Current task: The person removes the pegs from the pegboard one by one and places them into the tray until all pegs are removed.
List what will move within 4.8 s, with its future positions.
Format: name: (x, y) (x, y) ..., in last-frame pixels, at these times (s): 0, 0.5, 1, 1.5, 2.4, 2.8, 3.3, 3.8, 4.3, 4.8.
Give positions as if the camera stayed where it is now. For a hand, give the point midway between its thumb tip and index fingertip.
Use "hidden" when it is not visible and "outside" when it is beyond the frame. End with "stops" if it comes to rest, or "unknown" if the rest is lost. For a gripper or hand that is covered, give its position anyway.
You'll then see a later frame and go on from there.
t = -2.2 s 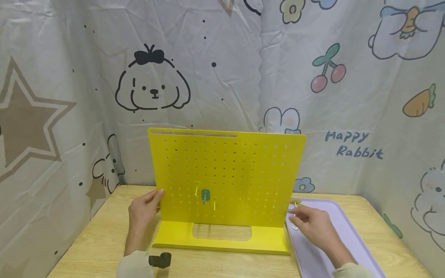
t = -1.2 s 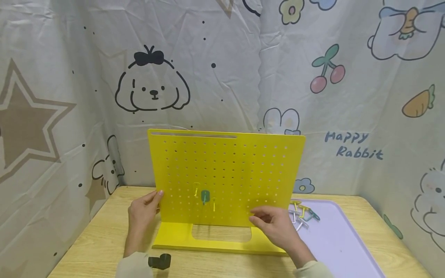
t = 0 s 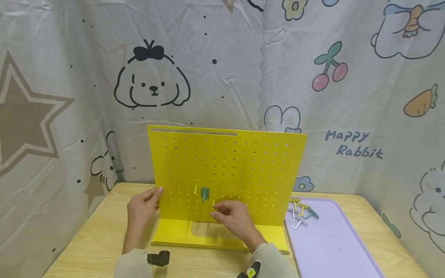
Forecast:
yellow peg hook: (213, 202) (214, 202) (219, 204) (249, 206) (296, 206) (304, 208) (305, 212) (300, 215) stops
right hand: (211, 209) (212, 209) (218, 212) (247, 214) (295, 213) (301, 215) (303, 218) (300, 216) (293, 213) (278, 209)

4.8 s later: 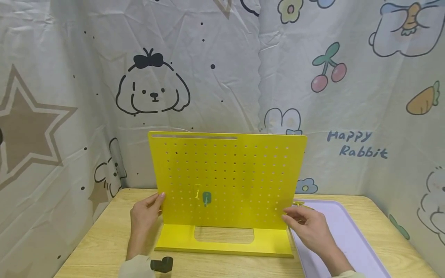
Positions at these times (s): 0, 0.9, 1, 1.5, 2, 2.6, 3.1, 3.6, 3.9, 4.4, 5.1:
green peg hook: (207, 198) (207, 198) (207, 198) (207, 198) (207, 197) (207, 197) (213, 197) (240, 202) (261, 207) (290, 209) (312, 214)
right hand: (280, 212) (231, 209) (227, 208) (212, 206) (204, 205) (203, 204) (210, 204) (238, 210) (260, 214) (289, 215) (309, 219)

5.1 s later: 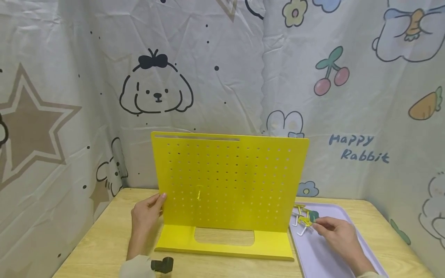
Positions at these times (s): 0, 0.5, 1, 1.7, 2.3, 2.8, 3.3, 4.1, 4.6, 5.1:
green peg hook: (314, 217) (313, 219) (316, 226) stops
yellow peg hook: (199, 192) (199, 192) (199, 192) (199, 192) (199, 192) (199, 192) (199, 192) (212, 196) (252, 203) (294, 207)
right hand: (310, 221) (309, 225) (301, 218) (261, 209) (225, 208) (203, 200) (196, 199) (210, 203) (250, 211) (292, 215)

